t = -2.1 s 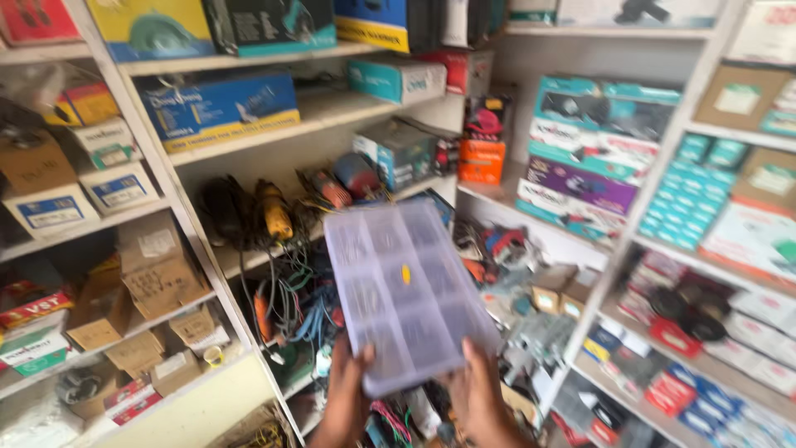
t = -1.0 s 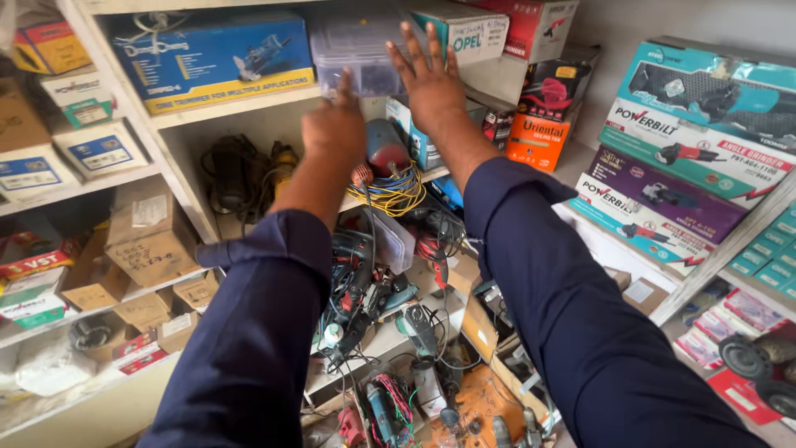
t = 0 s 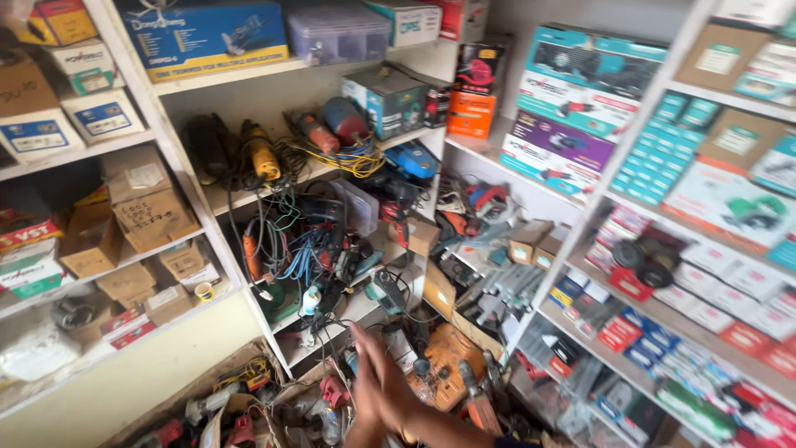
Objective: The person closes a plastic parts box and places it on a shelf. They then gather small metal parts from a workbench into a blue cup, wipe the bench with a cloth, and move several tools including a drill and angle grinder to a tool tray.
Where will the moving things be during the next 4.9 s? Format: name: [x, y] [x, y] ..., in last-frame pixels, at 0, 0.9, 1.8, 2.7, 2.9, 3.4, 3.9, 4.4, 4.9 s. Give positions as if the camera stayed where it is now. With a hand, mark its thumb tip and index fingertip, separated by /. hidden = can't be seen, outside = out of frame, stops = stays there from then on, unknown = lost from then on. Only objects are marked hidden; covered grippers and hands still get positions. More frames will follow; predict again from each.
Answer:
left hand: [356, 342]/[373, 321] outside outside unknown
right hand: [358, 356]/[354, 324] outside unknown

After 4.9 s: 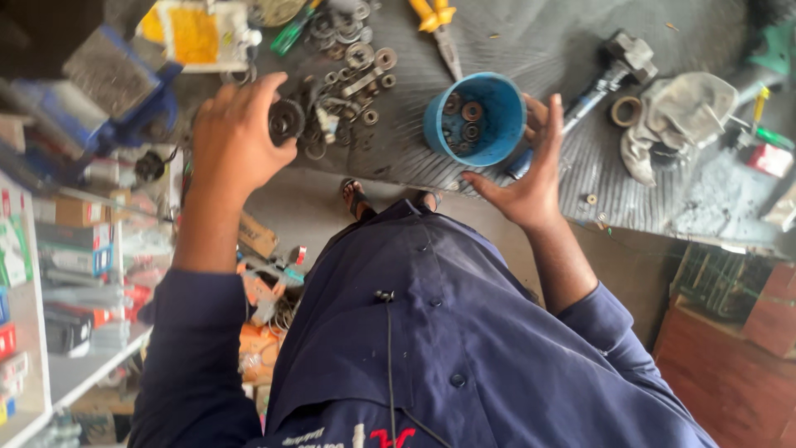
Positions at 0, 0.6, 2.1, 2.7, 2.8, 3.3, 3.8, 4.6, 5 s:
dark round metal gear: [285, 121] [466, 135] stops
chunky grey metal part: hidden hidden [294, 92] [384, 86] [450, 105] hidden hidden hidden hidden
flat metal link bar: [361, 82] [361, 82] [361, 82] [361, 82] [361, 82] [360, 82] [489, 107] hidden hidden
left hand: [292, 135]/[284, 71] [407, 126]/[414, 36] [298, 100]/[284, 85] [386, 100]/[376, 80] [446, 121]/[442, 97] [351, 97]/[338, 86] [455, 130]/[455, 103] [336, 144]/[311, 122] [321, 118]/[311, 103]
right hand: [465, 176]/[560, 100] [458, 164]/[565, 97] [468, 168]/[558, 108] [476, 167]/[563, 94] [473, 166]/[558, 91] [462, 164]/[553, 89] [476, 166]/[551, 87] [495, 140]/[511, 120] [494, 142]/[508, 122]

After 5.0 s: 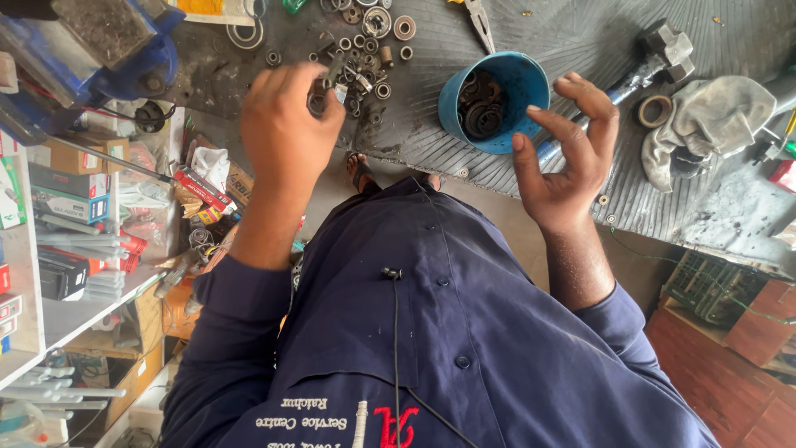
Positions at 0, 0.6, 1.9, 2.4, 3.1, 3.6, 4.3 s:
thin dark metal ring: hidden hidden hidden hidden [381, 145] [568, 84] [574, 59]
silver bearing ring: [245, 31] [245, 31] [245, 31] [245, 31] [245, 31] [245, 30] [330, 70]
left hand: [331, 90]/[322, 72] [322, 75]/[320, 55] [389, 115]/[382, 72] [321, 89]/[310, 71] [363, 136]/[359, 120] [254, 63]/[232, 21] [326, 90]/[314, 71]
right hand: [514, 134]/[532, 115] [479, 176]/[492, 154] [421, 117]/[421, 86] [489, 165]/[501, 150] [370, 152]/[378, 125] [522, 113]/[525, 90] [392, 162]/[394, 135]

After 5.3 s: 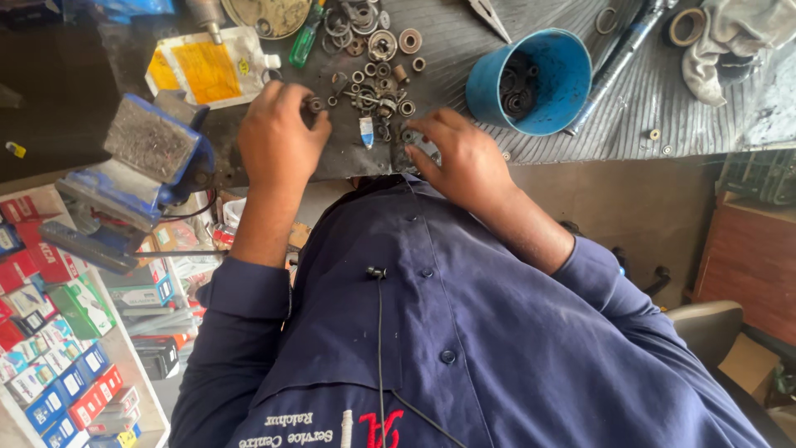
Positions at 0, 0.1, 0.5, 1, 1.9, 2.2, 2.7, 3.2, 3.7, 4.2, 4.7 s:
small metal bracket: hidden hidden hidden hidden hidden [347, 78] [362, 71] [535, 95] [525, 93] hidden hidden
grey metal cylinder sleeve: outside outside outside outside outside outside outside outside outside outside [528, 97]
left hand: [324, 113]/[308, 99] [348, 112]/[333, 94] [369, 111]/[367, 76] [376, 127]/[357, 63] [362, 102]/[364, 76] [361, 101]/[363, 81] [372, 81]/[372, 63] [541, 85]/[568, 58] [339, 73]/[334, 34] [366, 5]/outside [480, 99]/[496, 60]
right hand: [409, 153]/[410, 124] [402, 145]/[406, 111] [577, 82]/[566, 70] [409, 150]/[414, 104] [567, 109]/[592, 77] [552, 140]/[565, 130] [477, 177]/[477, 160] [565, 129]/[578, 116] [410, 146]/[410, 102] [417, 167]/[411, 142] [457, 181]/[452, 163]

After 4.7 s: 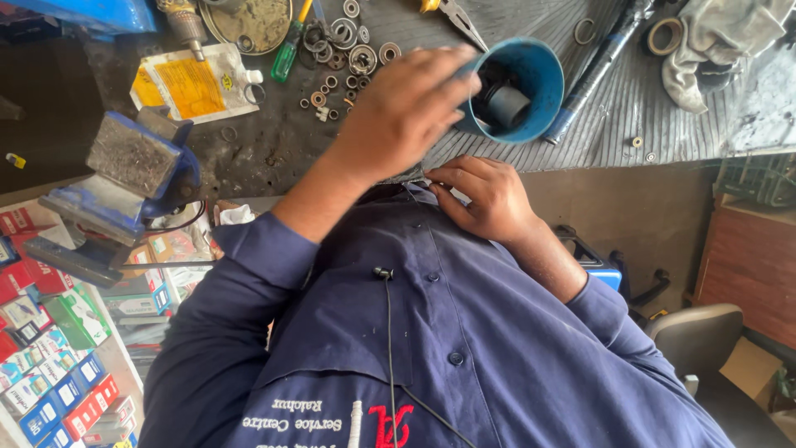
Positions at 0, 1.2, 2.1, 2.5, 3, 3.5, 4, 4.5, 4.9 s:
handful of metal bearings: hidden hidden [374, 80] [380, 83] [376, 69] [507, 101] [492, 75] hidden hidden
left hand: [453, 113]/[465, 76] [344, 96]/[354, 50] [369, 105]/[368, 54] [370, 97]/[373, 68] [379, 90]/[373, 48] [498, 104]/[524, 58] [372, 156]/[366, 91] [363, 132]/[367, 84] [360, 131]/[362, 96]
right hand: [436, 192]/[430, 175] [379, 104]/[375, 52] [411, 115]/[401, 65] [404, 104]/[398, 85] [403, 133]/[399, 112] [545, 121]/[598, 56] [389, 153]/[389, 107] [381, 137]/[377, 91] [383, 127]/[377, 104]

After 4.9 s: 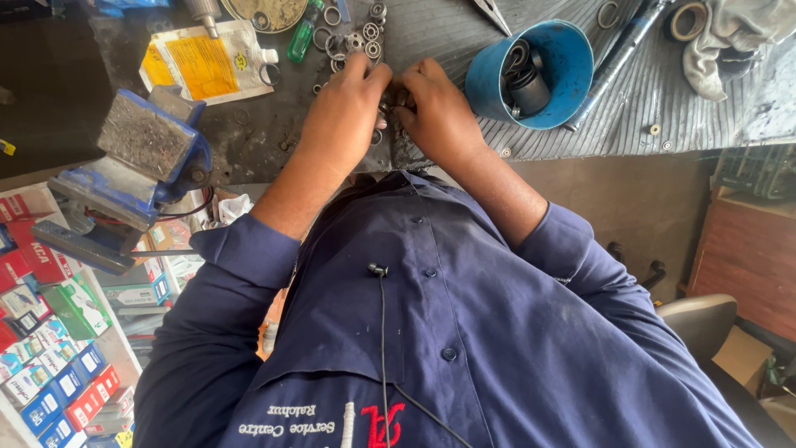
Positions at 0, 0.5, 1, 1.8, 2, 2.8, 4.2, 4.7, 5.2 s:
bunch of small metal parts: [393, 97] [382, 97] [432, 86] [528, 54] [528, 54] hidden hidden hidden hidden
left hand: [379, 114]/[383, 78] [373, 109]/[379, 84] [426, 89]/[448, 62] [406, 87]/[413, 61] [380, 140]/[367, 111] [379, 142]/[375, 119] [321, 108]/[314, 92] [341, 55]/[325, 44] [345, 127]/[339, 122]
right hand: [403, 110]/[398, 87] [398, 110]/[393, 95] [445, 104]/[444, 82] [512, 134]/[520, 118] [421, 151]/[417, 129] [407, 152]/[408, 140] [393, 146]/[390, 129] [373, 139]/[377, 127] [356, 142]/[369, 130]

